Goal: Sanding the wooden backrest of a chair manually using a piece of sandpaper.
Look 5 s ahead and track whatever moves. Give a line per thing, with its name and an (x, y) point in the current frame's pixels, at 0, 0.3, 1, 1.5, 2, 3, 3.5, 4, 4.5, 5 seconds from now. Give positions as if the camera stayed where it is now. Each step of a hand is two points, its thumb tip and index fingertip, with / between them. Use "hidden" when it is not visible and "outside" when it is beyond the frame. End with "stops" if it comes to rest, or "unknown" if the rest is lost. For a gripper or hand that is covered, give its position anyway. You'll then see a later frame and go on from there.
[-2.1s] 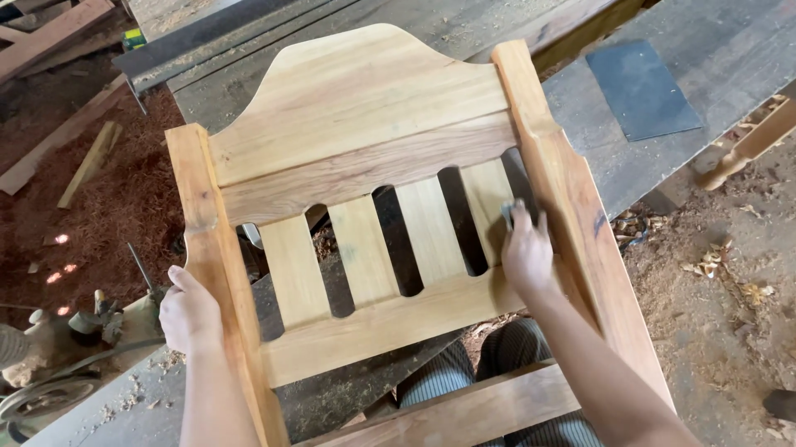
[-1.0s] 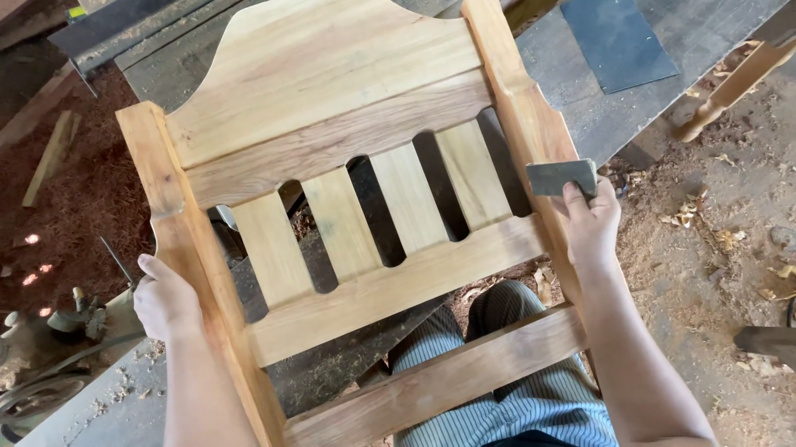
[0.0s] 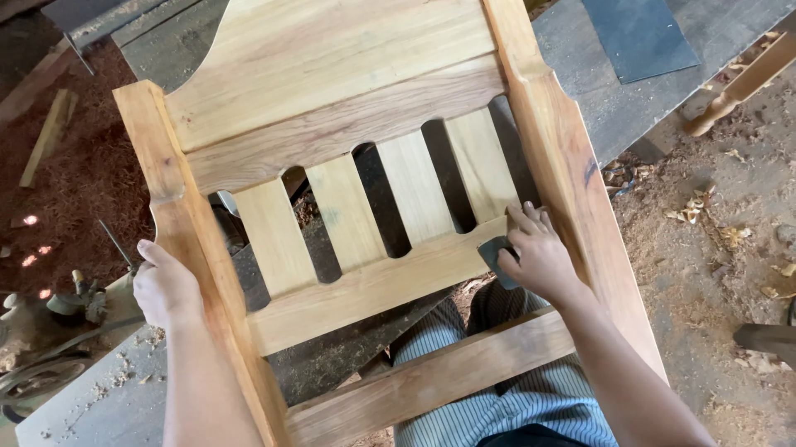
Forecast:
small folded dark sandpaper: (500, 260) (489, 266) (478, 191) (440, 221) (435, 209) (438, 194) (433, 205) (456, 222) (385, 201) (394, 204)
right hand: (502, 253)/(514, 243) (492, 261)/(504, 253) (474, 195)/(485, 188) (448, 233)/(456, 204) (451, 227)/(440, 195) (446, 208)/(441, 176) (447, 218)/(430, 197) (448, 213)/(443, 207) (381, 205)/(387, 191) (389, 219)/(386, 200)

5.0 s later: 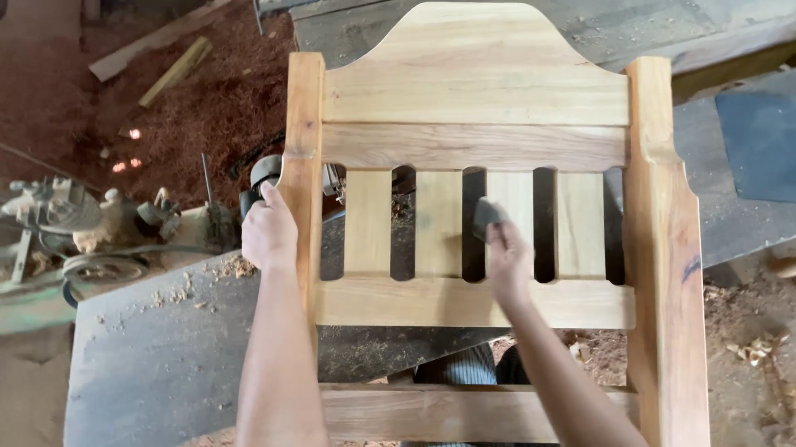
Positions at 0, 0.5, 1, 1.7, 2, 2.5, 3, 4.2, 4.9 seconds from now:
small folded dark sandpaper: (489, 219) (452, 204) (454, 238) (442, 237) (441, 258) (368, 346) (369, 367) (420, 182) (423, 184)
left hand: (263, 184)/(276, 209) (272, 182)/(282, 208) (273, 182)/(284, 207) (276, 190)/(268, 197) (439, 259)/(415, 232) (354, 331)/(352, 325) (360, 348)/(351, 336) (442, 197)/(422, 175) (431, 193)/(424, 176)
right hand: (481, 230)/(481, 213) (444, 226)/(467, 198) (449, 261)/(467, 226) (471, 260)/(458, 226) (450, 260)/(449, 242) (437, 241)/(460, 214) (418, 251)/(434, 228) (632, 196)/(687, 179) (627, 193)/(684, 176)

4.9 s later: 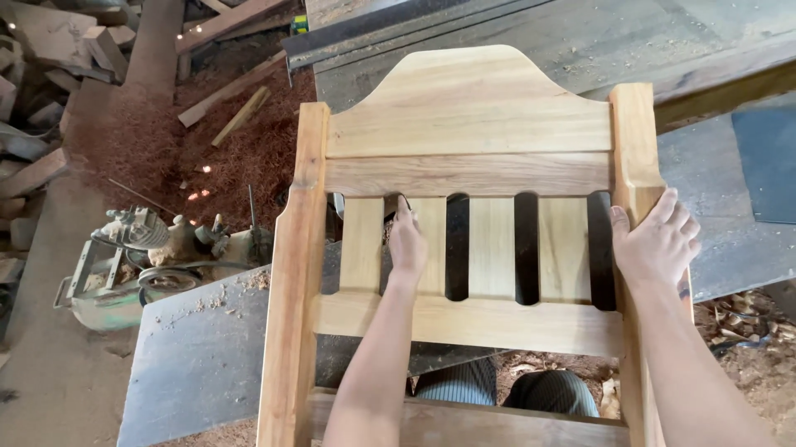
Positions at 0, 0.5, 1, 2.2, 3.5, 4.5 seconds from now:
small folded dark sandpaper: (403, 206) (399, 200) (395, 210) (392, 236) (341, 201) (341, 245)
left hand: (409, 214)/(405, 199) (412, 209)/(401, 194) (419, 221)/(402, 199) (396, 255)/(389, 233) (358, 213)/(340, 196) (367, 251)/(336, 240)

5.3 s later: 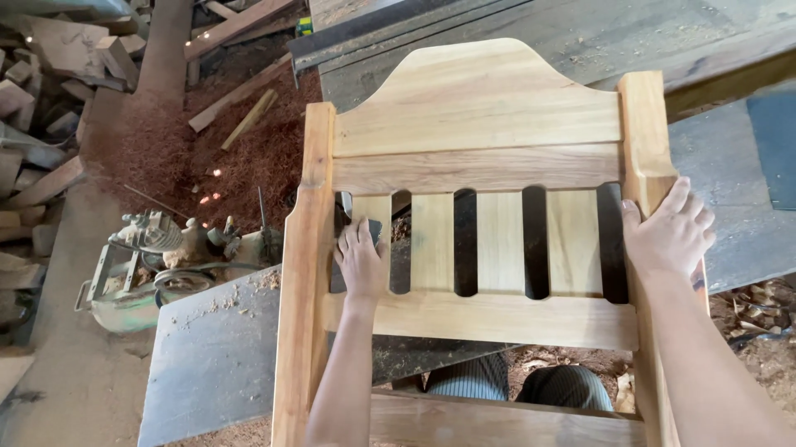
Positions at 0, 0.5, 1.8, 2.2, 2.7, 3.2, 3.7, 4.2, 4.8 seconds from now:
small folded dark sandpaper: (369, 232) (364, 248) (375, 158) (371, 163) (385, 162) (584, 147) (426, 167) (367, 172) (539, 175)
left hand: (381, 239)/(360, 216) (527, 219)/(499, 175) (364, 171)/(373, 149) (363, 168)/(366, 154) (373, 166)/(376, 160) (558, 159)/(566, 146) (417, 168)/(423, 165) (391, 186)/(365, 162) (555, 199)/(533, 156)

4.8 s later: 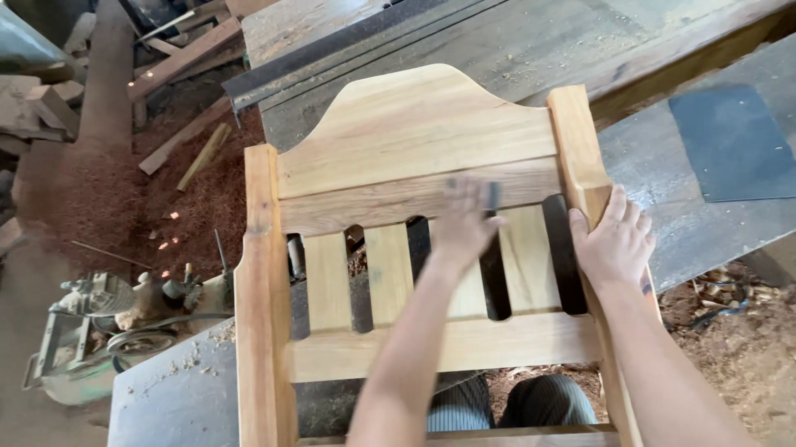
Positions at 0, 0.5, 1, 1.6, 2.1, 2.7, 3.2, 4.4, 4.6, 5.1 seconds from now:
small folded dark sandpaper: (488, 195) (397, 198) (449, 201) (499, 190) (384, 206) (501, 187) (529, 160) (617, 214) (604, 217) (640, 188)
left hand: (506, 216)/(481, 174) (422, 209)/(390, 187) (464, 217)/(439, 181) (520, 214)/(493, 176) (400, 218)/(374, 189) (526, 208)/(491, 173) (539, 176)/(531, 156) (439, 180)/(421, 150) (397, 170)/(367, 154) (394, 174)/(365, 158)
right hand: (574, 214)/(627, 187) (577, 211)/(629, 188) (583, 208)/(627, 189) (583, 209)/(630, 188) (588, 206)/(625, 189) (585, 204)/(625, 186) (580, 203)/(622, 186) (609, 216)/(633, 214) (599, 218)/(625, 214) (637, 180)/(643, 169)

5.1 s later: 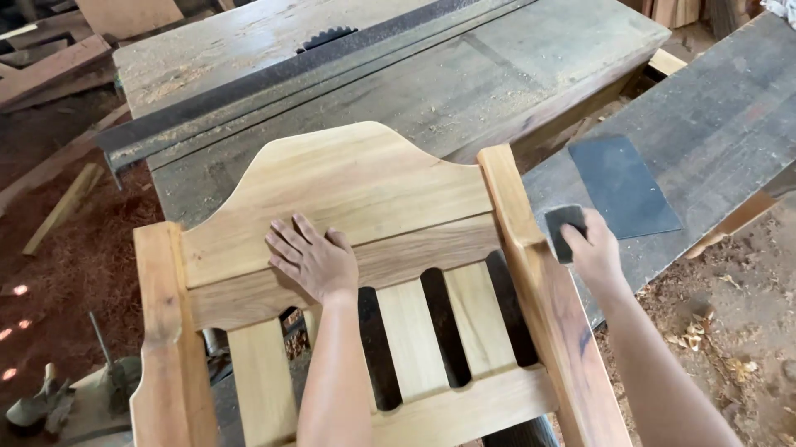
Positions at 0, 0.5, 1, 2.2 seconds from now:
small folded dark sandpaper: (566, 231) (500, 181) (512, 209) (498, 167)
right hand: (564, 225)/(566, 214) (483, 186)/(504, 178) (492, 213)/(517, 195) (483, 170)/(507, 159)

